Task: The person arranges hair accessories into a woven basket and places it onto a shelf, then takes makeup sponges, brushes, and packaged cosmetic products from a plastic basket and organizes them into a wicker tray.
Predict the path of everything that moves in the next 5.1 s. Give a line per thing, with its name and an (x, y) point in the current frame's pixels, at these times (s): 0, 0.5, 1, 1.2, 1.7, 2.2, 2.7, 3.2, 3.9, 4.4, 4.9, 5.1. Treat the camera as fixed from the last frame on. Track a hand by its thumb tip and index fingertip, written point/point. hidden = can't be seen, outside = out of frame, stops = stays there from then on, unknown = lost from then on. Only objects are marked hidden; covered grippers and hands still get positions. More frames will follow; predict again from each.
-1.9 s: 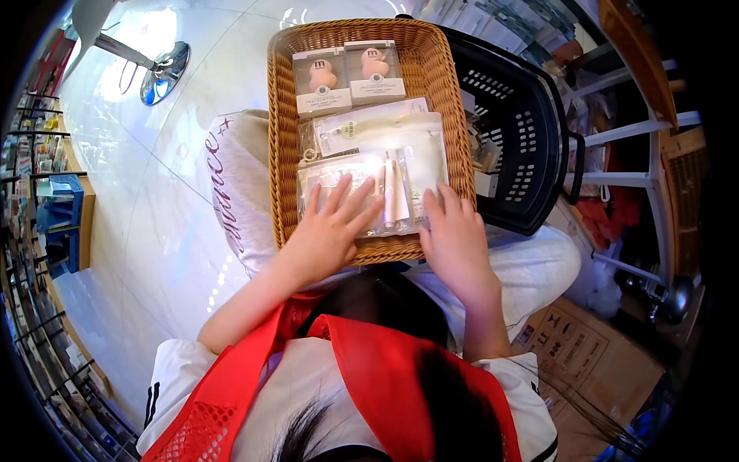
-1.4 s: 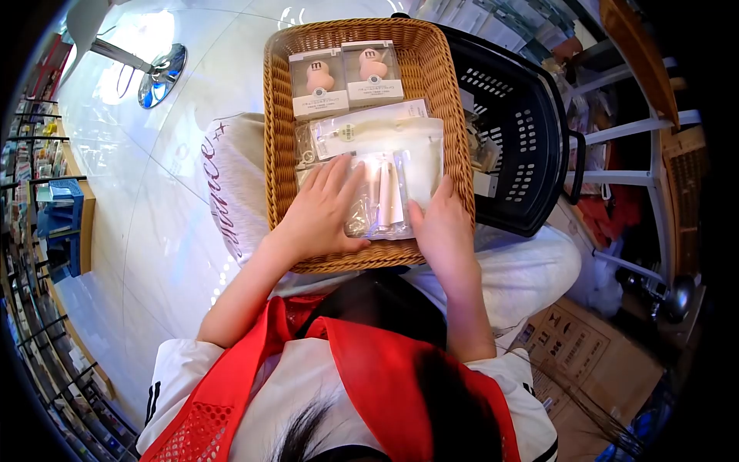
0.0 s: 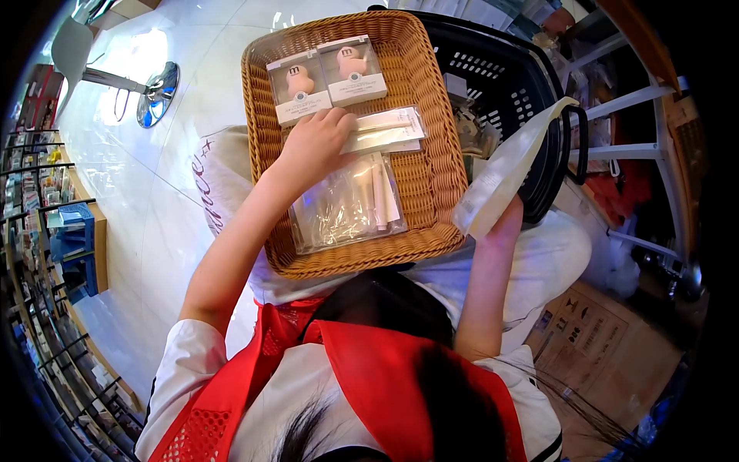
large white soft pouch: (508, 169) (506, 171) (502, 173) (499, 177) (503, 172) (502, 170) (500, 171) (495, 168) (487, 165) (483, 164) (458, 146) (484, 159)
slim clear makeup brush packets: (367, 133) (366, 142) (395, 115) (425, 158) (428, 161) (420, 160) (416, 157) (408, 161) (410, 159) (411, 161) (414, 163) (414, 168)
left hand: (350, 156)/(351, 118) (368, 161)/(353, 128) (394, 131)/(415, 117) (423, 180)/(443, 168) (416, 203)/(452, 178) (422, 202)/(445, 193) (427, 199)/(440, 195) (422, 196)/(431, 196) (387, 120)/(423, 126) (383, 119)/(419, 124) (400, 119)/(419, 102) (377, 116)/(390, 90)
right hand: (508, 178)/(498, 159) (504, 182)/(497, 161) (503, 180)/(495, 158) (504, 180)/(496, 160) (502, 180)/(494, 160) (503, 181)/(494, 164) (500, 178)/(491, 161) (495, 177)/(488, 159) (490, 175)/(484, 160) (490, 176)/(485, 159) (491, 173)/(481, 161) (491, 177)/(478, 160)

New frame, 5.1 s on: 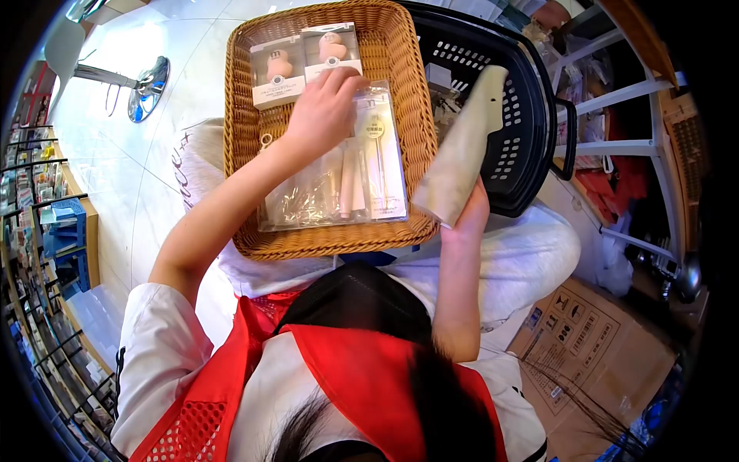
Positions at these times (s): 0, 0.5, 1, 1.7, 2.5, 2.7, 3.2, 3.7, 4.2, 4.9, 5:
boxed pink makeup sponge: (278, 70) (278, 70) (278, 70) (298, 85) (296, 50) (297, 49) (281, 51) stops
boxed pink makeup sponge: (330, 53) (328, 42) (354, 109) (360, 112) (360, 112) (360, 112) (372, 97) (364, 44) (363, 44) (356, 37) (356, 37)
left hand: (350, 106)/(363, 79) (331, 55)/(352, 36) (362, 155)/(377, 99) (259, 108)/(321, 75) (285, 69)/(303, 30) (276, 67)/(307, 32) (360, 95)/(417, 90) (368, 72)/(367, 19) (348, 71)/(356, 15) (323, 73)/(329, 20) (292, 78)/(293, 23)

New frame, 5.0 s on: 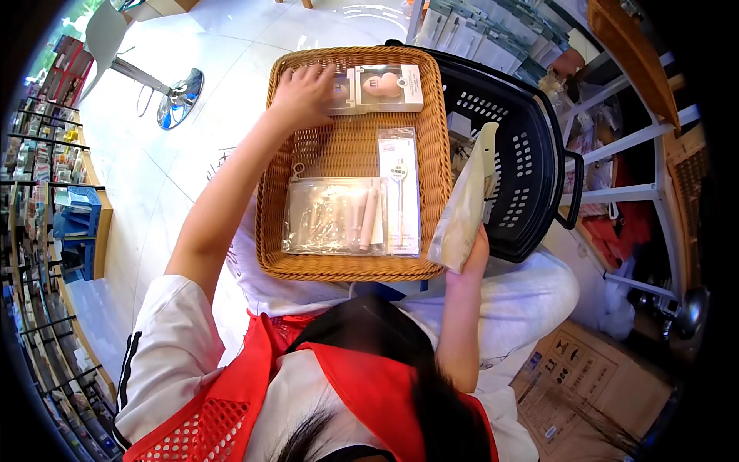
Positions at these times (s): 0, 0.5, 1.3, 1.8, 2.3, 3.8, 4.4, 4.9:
large white soft pouch: (465, 199) (469, 200) (454, 197) (354, 185) (351, 183) (346, 178) (346, 182) (517, 140)
boxed pink makeup sponge: (323, 91) (325, 89) (328, 86) (327, 84) (323, 77) (327, 86) (328, 89) (310, 85)
slim clear makeup brush packets: (398, 191) (398, 191) (398, 191) (398, 191) (398, 191) (398, 191) (375, 151) (444, 180)
clear zip pouch of pink brushes: (335, 215) (335, 215) (335, 215) (335, 215) (335, 215) (335, 215) (338, 222) (316, 226)
left hand: (327, 116)/(333, 64) (317, 108)/(328, 62) (298, 107)/(297, 63) (307, 106)/(310, 61) (310, 101)/(311, 57) (293, 91)/(264, 67) (289, 125)/(280, 102) (240, 162)/(263, 158)
right hand: (471, 218)/(463, 202) (472, 217)/(463, 201) (475, 213)/(468, 206) (397, 175)/(397, 164) (408, 106)/(400, 61) (353, 206)/(383, 149) (360, 208)/(394, 173) (525, 157)/(531, 158)

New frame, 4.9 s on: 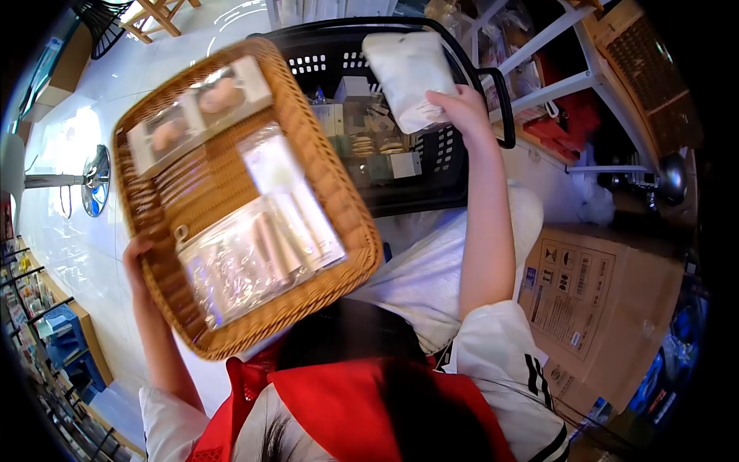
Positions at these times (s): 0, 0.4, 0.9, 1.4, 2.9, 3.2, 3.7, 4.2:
brown wicker tray: (242, 199) (162, 260) (182, 259) (188, 250) (206, 276) (215, 267) (200, 269) (188, 282)
large white soft pouch: (412, 80) (388, 103) stops
boxed pink makeup sponge: (164, 137) (77, 231) (99, 257) (104, 252) (121, 251) (123, 245) (118, 254) (111, 280)
boxed pink makeup sponge: (229, 94) (107, 163) (117, 191) (129, 185) (138, 217) (147, 200) (156, 197) (138, 227)
boxed pink makeup sponge: (327, 119) (327, 119) (310, 120) (321, 113) (159, 296) (163, 287) (161, 287) (161, 318)
slim clear makeup brush packets: (291, 196) (197, 250) (216, 262) (225, 259) (205, 348) (222, 315) (249, 288) (241, 294)
clear zip pouch of pink brushes: (240, 261) (189, 324) (223, 330) (230, 328) (238, 344) (247, 334) (235, 345) (237, 363)
left hand: (143, 241)/(162, 224) (111, 332)/(111, 304) (143, 338)/(145, 316) (147, 339)/(151, 314) (161, 333)/(169, 311) (164, 328)/(174, 311) (144, 349)/(152, 326) (152, 362)/(162, 350)
right hand: (427, 94)/(435, 91) (401, 116)/(416, 107) (321, 119)/(327, 100) (355, 99)/(349, 88) (190, 300)/(151, 291) (183, 291)/(152, 282) (292, 62)/(300, 44) (285, 133)/(291, 116)

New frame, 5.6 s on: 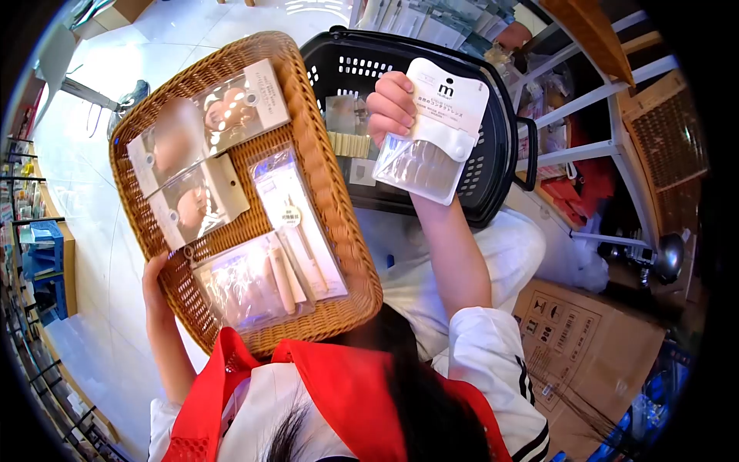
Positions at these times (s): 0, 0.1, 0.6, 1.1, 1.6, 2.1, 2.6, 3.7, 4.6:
brown wicker tray: (245, 199) (245, 197) (231, 209) stops
small clear case with white card: (431, 133) (434, 147) (340, 215) (286, 189) (297, 234) (293, 200) (281, 247) (355, 182) (272, 164)
left hand: (160, 254)/(173, 246) (158, 249)/(153, 230) (301, 265)/(300, 248) (253, 246)/(253, 225) (258, 259)/(261, 231) (264, 258)/(261, 236) (246, 267)/(216, 256) (253, 272)/(268, 258) (252, 210)/(256, 185)
right hand: (426, 76)/(417, 93) (429, 85)/(420, 101) (307, 162)/(258, 182) (309, 218)/(312, 163) (308, 243)/(312, 213) (330, 214)/(320, 172) (301, 246)/(288, 232) (356, 194)/(374, 160) (287, 196)/(281, 167)

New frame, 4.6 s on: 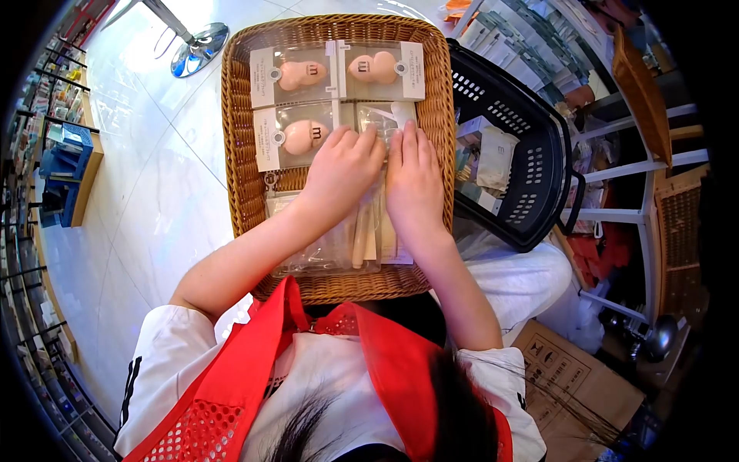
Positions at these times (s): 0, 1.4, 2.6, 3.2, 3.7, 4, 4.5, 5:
brown wicker tray: (338, 156) (327, 123) (322, 126) (318, 155) (333, 155) stops
boxed pink makeup sponge: (294, 74) (303, 55) (322, 49) (274, 73) (287, 72) (287, 72) (287, 72) hidden
boxed pink makeup sponge: (380, 70) (352, 50) (358, 50) (353, 63) (375, 68) stops
boxed pink makeup sponge: (299, 136) hidden hidden (281, 137) (290, 136) (295, 132) (305, 149) (308, 62)
slim clear makeup brush packets: (391, 196) (370, 164) (363, 181) (373, 199) (384, 190) stops
clear zip pouch of pink brushes: (324, 234) (317, 213) (309, 227) (313, 245) (314, 223) stops
small clear case with white card: (387, 129) (358, 114) (361, 116) (364, 131) (381, 128) stops
clear box with pink beauty tool: (471, 129) (475, 131) (484, 107) (505, 187) (479, 249) (470, 254) (473, 253) (446, 230)
left hand: (361, 162)/(374, 141) (363, 129)/(353, 67) (374, 128)/(362, 67) (343, 203)/(357, 156) (273, 163)/(285, 95) (288, 162)/(292, 106) (286, 171)/(294, 107) (289, 85)/(308, 26)
right hand: (397, 162)/(402, 134) (481, 146)/(489, 125) (508, 123)/(483, 114) (503, 229)/(499, 180) (507, 266)/(476, 236) (497, 271)/(467, 239) (502, 271)/(472, 235) (462, 240)/(446, 216)

